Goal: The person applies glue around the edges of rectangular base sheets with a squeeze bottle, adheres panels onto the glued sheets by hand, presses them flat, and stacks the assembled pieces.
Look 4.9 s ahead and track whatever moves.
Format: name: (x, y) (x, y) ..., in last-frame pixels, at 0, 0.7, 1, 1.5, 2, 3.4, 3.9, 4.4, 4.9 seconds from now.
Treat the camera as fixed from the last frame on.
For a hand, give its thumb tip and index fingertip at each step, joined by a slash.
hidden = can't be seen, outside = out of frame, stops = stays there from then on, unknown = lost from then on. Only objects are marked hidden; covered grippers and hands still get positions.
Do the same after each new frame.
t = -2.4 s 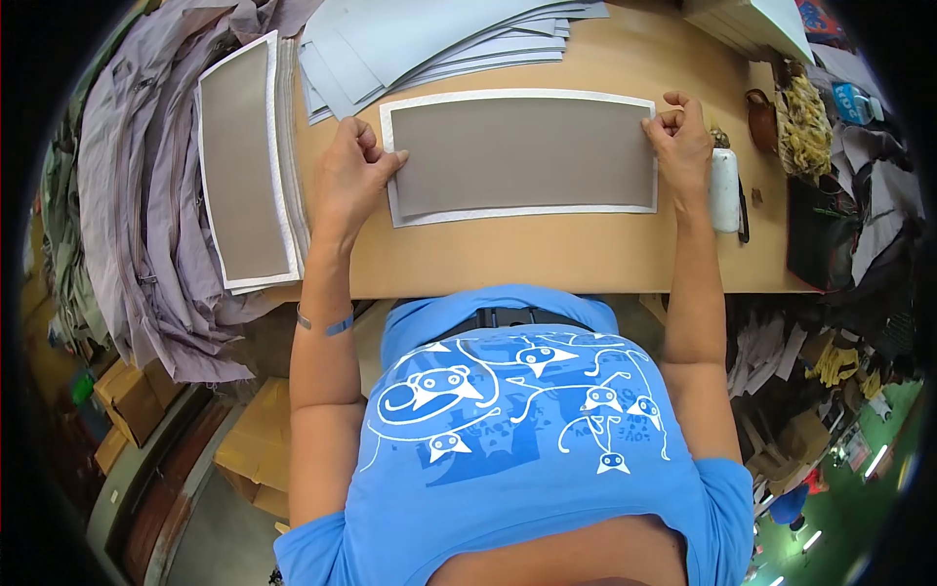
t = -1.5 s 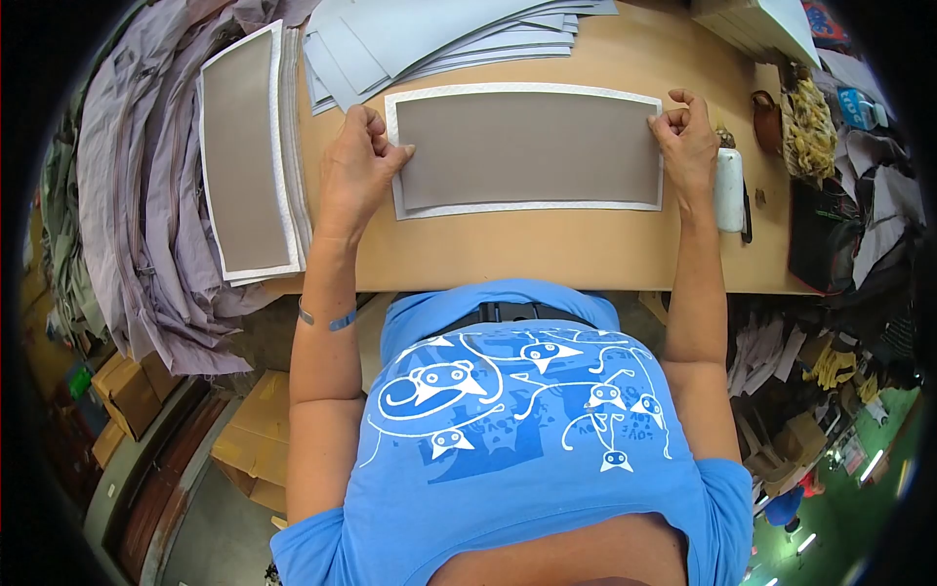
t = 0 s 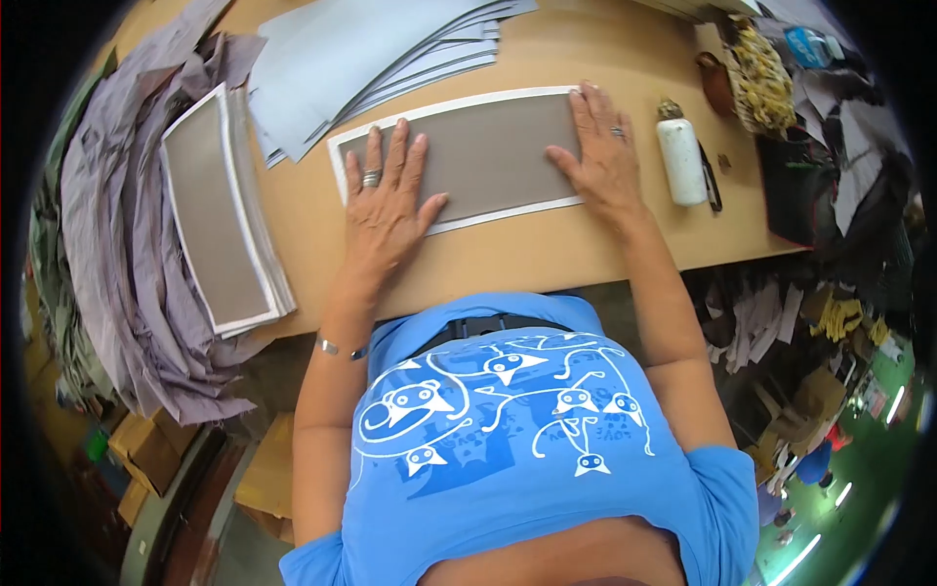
grey panel with pale blue back: (476, 158) (465, 162) (464, 161) (470, 160) (465, 158) (462, 157) (462, 162) (453, 209) (376, 201)
white rectangular base sheet: (476, 160) (476, 160) (476, 160) (476, 160) (476, 160) (476, 160) (476, 160) (457, 209) (376, 203)
left hand: (441, 197)/(420, 136) (443, 205)/(415, 141) (439, 204)/(401, 140) (449, 195)/(424, 136) (443, 194)/(411, 129) (427, 205)/(386, 141) (404, 180)/(376, 132) (366, 222)/(400, 176) (336, 199)/(307, 177)
right hand: (546, 150)/(573, 92) (538, 156)/(569, 87) (538, 157)/(566, 87) (535, 161)/(554, 92) (430, 197)/(441, 118) (520, 151)/(538, 90) (527, 145)/(560, 86) (573, 134)/(590, 83) (556, 144)/(576, 92)

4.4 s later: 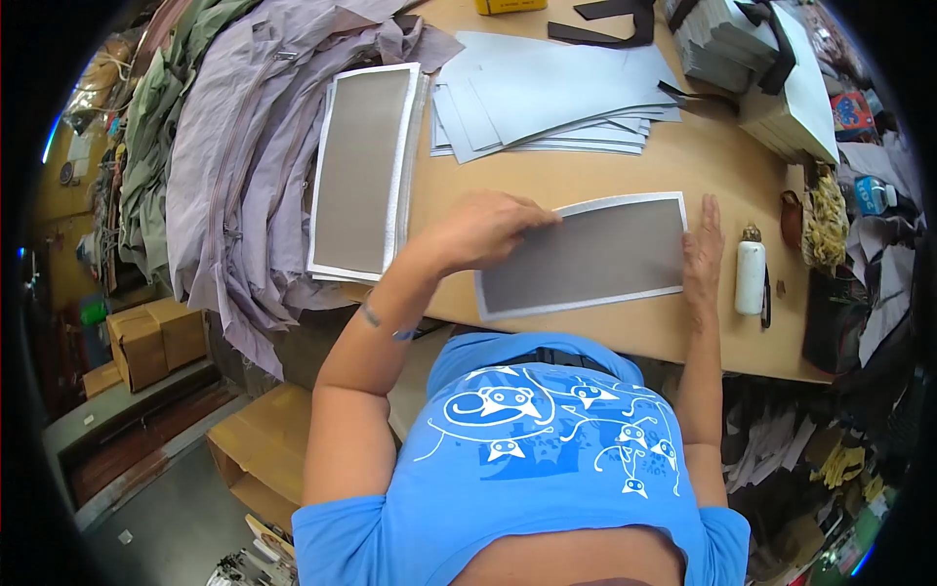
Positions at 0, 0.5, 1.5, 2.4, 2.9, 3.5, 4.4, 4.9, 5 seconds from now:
grey panel with pale blue back: (583, 256) (516, 226) (352, 173) stops
white rectangular base sheet: (583, 258) (516, 227) (357, 174) stops
white rectangular base sheet: hidden hidden hidden (611, 179) (572, 243) (582, 238) stops
grey panel with pale blue back: hidden hidden hidden (583, 78) (583, 78) (617, 186) (603, 234) stops
white glue squeeze bottle: (750, 275) (750, 275) (750, 275) (750, 275) (750, 275) (750, 275) (749, 266) (736, 253) (732, 251)
left hand: (514, 238)/(556, 214) (487, 209)/(471, 180) (321, 184)/(300, 148) (544, 193)/(534, 157) (547, 156)/(558, 119) (531, 234)/(563, 205) (522, 282)/(553, 255) (548, 269)/(568, 230) (551, 269)/(567, 229)
right hand: (682, 232)/(703, 196) (667, 236)/(691, 200) (757, 172)/(788, 144) (575, 199)/(572, 194) (608, 268)/(632, 228) (687, 202)/(689, 187) (737, 280)/(766, 261) (737, 269)/(756, 245) (734, 269)/(751, 244)

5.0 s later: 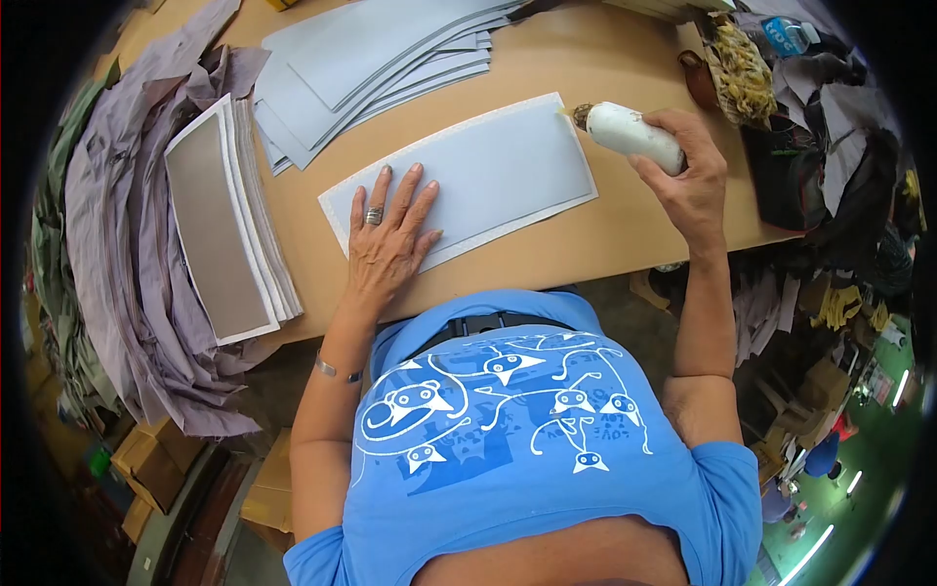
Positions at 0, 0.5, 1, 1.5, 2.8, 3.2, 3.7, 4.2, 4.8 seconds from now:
grey panel with pale blue back: (466, 177) (464, 177) (468, 177) (467, 180) (440, 202) (435, 203) (452, 196) (436, 201) (424, 205)
white glue squeeze bottle: (632, 135) (626, 137) (649, 197) (653, 222) (429, 294) (541, 199) (590, 158) (507, 175) (426, 196)
left hand: (436, 233)/(433, 184) (437, 233)/(434, 184) (436, 233)/(435, 185) (434, 229)/(435, 185) (392, 188)/(428, 179) (381, 185)/(409, 171) (372, 204)/(394, 184) (339, 223)/(344, 201) (339, 227)/(318, 197)
right hand: (642, 155)/(652, 119) (638, 157)/(646, 122) (659, 216)/(667, 184) (661, 243)/(672, 211) (453, 315)/(433, 291) (553, 216)/(560, 181) (597, 178)/(616, 148) (518, 197)/(526, 160) (440, 215)/(432, 178)

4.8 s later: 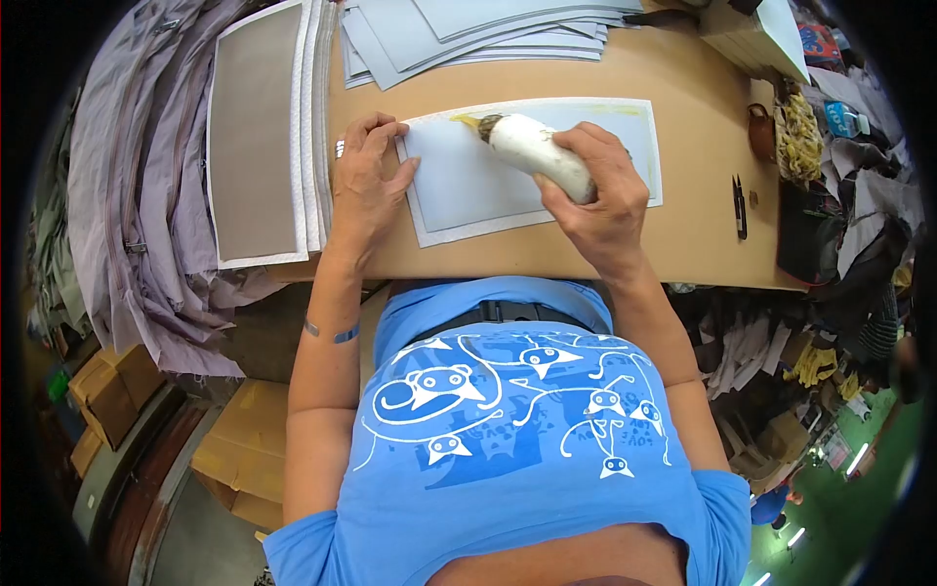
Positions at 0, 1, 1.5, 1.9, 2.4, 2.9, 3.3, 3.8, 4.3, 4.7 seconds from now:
grey panel with pale blue back: (527, 163) (526, 161) (530, 164) (535, 163) (539, 163) (544, 162) (544, 164) (550, 161) (554, 151) (568, 152)
white glue squeeze bottle: (537, 154) (489, 201) (533, 241) (520, 169) (639, 166) (636, 210) (661, 228) (711, 202) (726, 189) (733, 189)
left hand: (409, 163)/(398, 122) (388, 150)/(405, 129) (422, 181)/(404, 132) (423, 181)/(405, 130) (422, 182)/(406, 129) (426, 182)/(413, 134) (424, 182)/(410, 134) (431, 179)/(412, 128) (424, 189)/(418, 157) (418, 171)/(419, 159)
right hand: (544, 178)/(559, 138) (511, 223)/(501, 184) (556, 265)/(547, 223) (534, 194)/(540, 154) (635, 190)/(660, 158) (636, 234)/(658, 202) (653, 250)/(678, 216) (709, 218)/(727, 200) (726, 200)/(742, 195) (658, 207)/(674, 181)

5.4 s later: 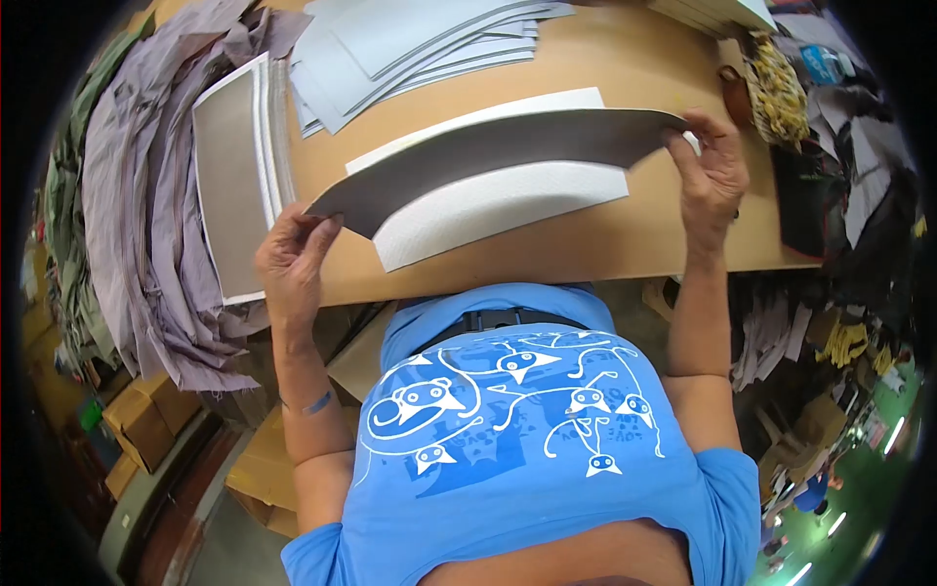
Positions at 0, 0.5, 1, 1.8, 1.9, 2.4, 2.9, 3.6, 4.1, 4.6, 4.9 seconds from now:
grey panel with pale blue back: (495, 149) (484, 175) (481, 177) (488, 175) (488, 175) (488, 173) (481, 175) (480, 175) (481, 176) (487, 171) (490, 168)
left hand: (336, 219)/(332, 209) (364, 206)/(338, 200) (370, 207)/(345, 206) (370, 206)/(343, 210) (370, 206)/(342, 210) (370, 206)/(341, 212) (371, 207)/(343, 211) (372, 206)/(344, 207) (366, 210)/(340, 208) (448, 213)/(431, 153) (460, 218)/(445, 156)
right hand: (666, 134)/(681, 115) (607, 112)/(606, 85) (596, 110)/(595, 84) (607, 128)/(620, 94) stops

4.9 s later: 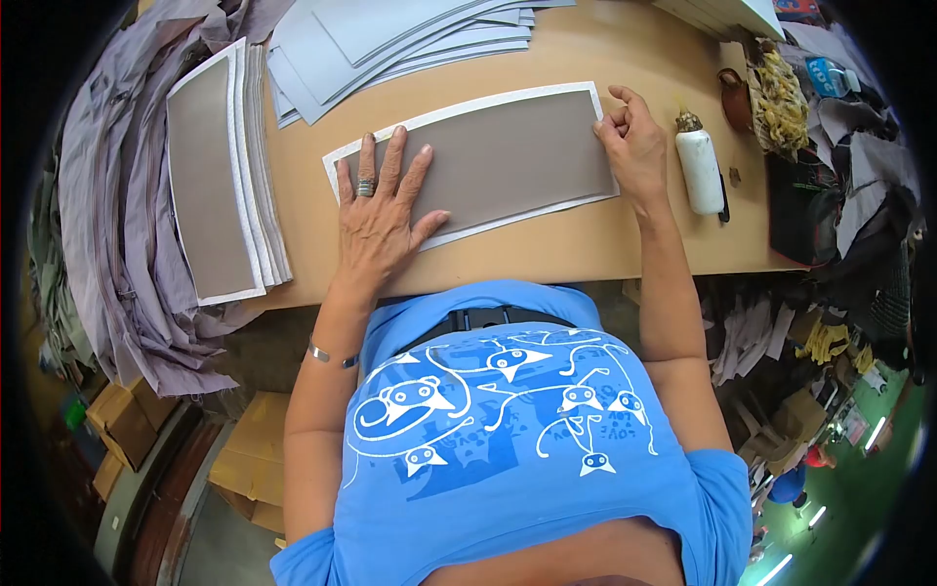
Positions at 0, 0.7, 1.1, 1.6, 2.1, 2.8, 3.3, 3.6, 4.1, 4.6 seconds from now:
right hand: (600, 122)/(611, 92) (504, 166)/(525, 95) (518, 157)/(544, 88) (455, 175)/(458, 107) (476, 159)/(500, 90) (556, 145)/(572, 98) (513, 150)/(529, 93) (515, 143)/(540, 80) (431, 176)/(452, 85) (373, 277)/(342, 208)

